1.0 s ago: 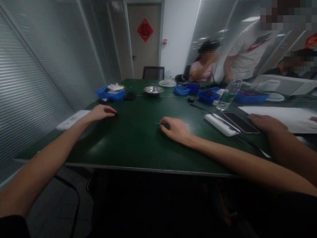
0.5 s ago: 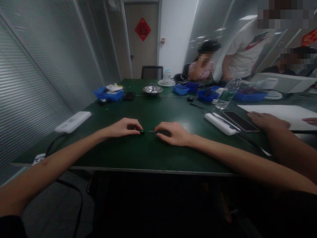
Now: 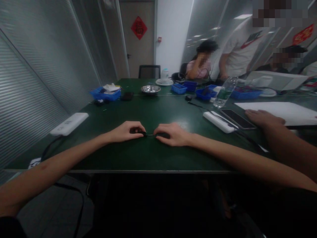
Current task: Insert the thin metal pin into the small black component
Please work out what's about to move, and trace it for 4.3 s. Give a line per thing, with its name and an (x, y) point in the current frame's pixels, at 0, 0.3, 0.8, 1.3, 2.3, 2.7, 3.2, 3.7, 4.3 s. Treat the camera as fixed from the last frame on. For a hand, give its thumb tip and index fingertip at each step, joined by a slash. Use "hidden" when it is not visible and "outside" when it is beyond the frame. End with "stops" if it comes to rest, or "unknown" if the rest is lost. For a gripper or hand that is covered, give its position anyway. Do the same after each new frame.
small black component: (144, 134) (145, 134) (147, 136) (136, 121) (118, 113) (124, 115) (143, 131) (145, 133) (149, 134)
thin metal pin: (151, 136) (152, 130) (155, 128) (155, 128) (154, 130) (153, 131) (151, 132) (150, 132) (152, 134)
left hand: (143, 137)/(146, 133) (143, 137)/(146, 134) (144, 139)/(149, 137) (134, 123)/(138, 120) (118, 114)/(119, 113) (125, 116)/(126, 112) (143, 134)/(148, 127) (143, 135)/(148, 132) (147, 136)/(151, 135)
right hand: (159, 139)/(155, 136) (159, 134)/(155, 131) (161, 132)/(158, 130) (160, 132)/(158, 129) (160, 134)/(158, 131) (159, 134)/(157, 131) (158, 136)/(155, 133) (158, 137)/(153, 133) (156, 137)/(152, 133)

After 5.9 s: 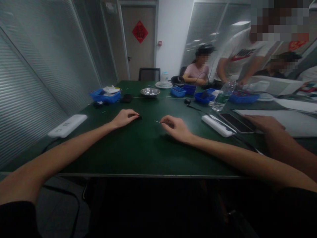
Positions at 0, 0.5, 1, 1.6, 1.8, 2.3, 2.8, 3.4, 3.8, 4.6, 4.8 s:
small black component: (139, 118) (120, 111) (137, 119) (150, 131) (153, 132) (151, 130) (149, 128) (120, 111) (116, 111) stops
thin metal pin: (158, 122) (157, 124) (156, 127) (155, 129) (155, 131) (158, 125) stops
left hand: (138, 118)/(140, 116) (120, 112)/(121, 110) (135, 120)/(137, 117) (149, 131)/(152, 129) (151, 133)/(155, 131) (150, 131)/(153, 129) (148, 130)/(152, 128) (121, 112)/(122, 109) (116, 112)/(118, 108) stops
right hand: (164, 125)/(162, 123) (162, 127)/(161, 126) (161, 131)/(159, 127) (160, 133)/(157, 129) (159, 135)/(156, 131) (163, 127)/(162, 126) stops

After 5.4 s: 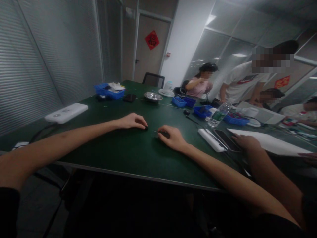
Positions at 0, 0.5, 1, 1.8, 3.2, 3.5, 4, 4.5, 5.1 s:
small black component: (146, 128) (149, 134) (149, 135) (149, 134) (151, 132) (151, 132) (149, 130) (117, 108) (116, 107)
left hand: (143, 128)/(146, 126) (147, 135)/(151, 132) (148, 135)/(151, 133) (149, 134)/(153, 127) (151, 133)/(155, 132) (152, 133)/(153, 132) (148, 131)/(152, 128) (119, 108)/(120, 106) (118, 107)/(119, 105)
right hand: (160, 135)/(158, 133) (160, 138)/(158, 136) (159, 138)/(156, 136) (162, 129)/(161, 129) stops

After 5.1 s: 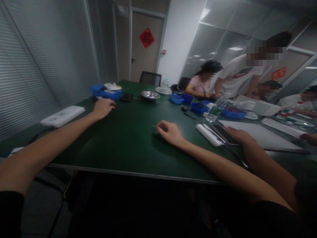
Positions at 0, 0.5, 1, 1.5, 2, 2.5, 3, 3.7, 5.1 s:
small black component: (113, 108) (113, 108) (145, 126) (146, 131) (148, 133) (149, 134) (149, 131) (150, 129) (116, 108)
thin metal pin: (155, 126) (155, 127) (152, 127) (151, 130) (152, 132) (152, 132) (157, 125) stops
left hand: (115, 108)/(116, 106) (116, 108)/(115, 106) (143, 126)/(147, 121) (146, 132)/(148, 130) (147, 133)/(149, 131) (149, 135)/(152, 131) (148, 133)/(151, 131) (150, 131)/(150, 129) (116, 108)/(119, 108)
right hand: (159, 129)/(157, 128) (158, 129)/(157, 129) (157, 132)/(155, 128) (157, 135)/(155, 132) (156, 135)/(154, 132) (154, 134)/(152, 131) (159, 128)/(159, 127) stops

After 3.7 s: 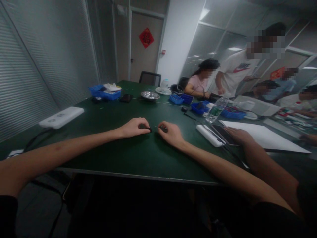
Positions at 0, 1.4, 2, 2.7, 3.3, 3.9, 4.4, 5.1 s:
small black component: (150, 130) (115, 109) (115, 110) (116, 109) (116, 110) (146, 132) (147, 133) (149, 134)
thin metal pin: (157, 127) (156, 128) (155, 128) (155, 128) (155, 128) (152, 131) stops
left hand: (150, 132)/(150, 130) (116, 109)/(119, 109) (114, 104)/(115, 104) (118, 110)/(118, 108) (118, 111)/(117, 109) (144, 133)/(146, 130) (146, 134)/(147, 132) (148, 136)/(152, 132)
right hand: (159, 129)/(159, 128) (158, 130)/(158, 129) (158, 131)/(158, 129) (158, 131)/(158, 130) (158, 131)/(158, 130) (157, 135)/(156, 134) (156, 136)/(154, 134) (155, 135)/(153, 133)

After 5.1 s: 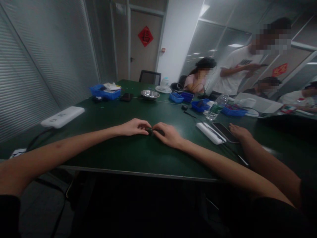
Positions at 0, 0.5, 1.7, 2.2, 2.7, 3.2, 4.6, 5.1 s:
small black component: (149, 132) (149, 130) (116, 107) (117, 107) (148, 127) (148, 128) (150, 131) (143, 123)
thin metal pin: (152, 130) (157, 124) (156, 125) (156, 126) (153, 127) (152, 128) (153, 127) (156, 126)
left hand: (148, 134)/(152, 130) (149, 131)/(150, 129) (116, 108)/(117, 106) (116, 109)/(118, 107) (146, 127)/(150, 122) (147, 130)/(149, 126) (149, 132)/(155, 127) (143, 123)/(146, 121)
right hand: (155, 133)/(153, 131) (160, 127)/(159, 126) (159, 128)/(159, 127) (158, 129)/(158, 128) (157, 131)/(156, 129) (157, 133)/(155, 130) (156, 132)/(154, 129) (159, 129)/(159, 128)

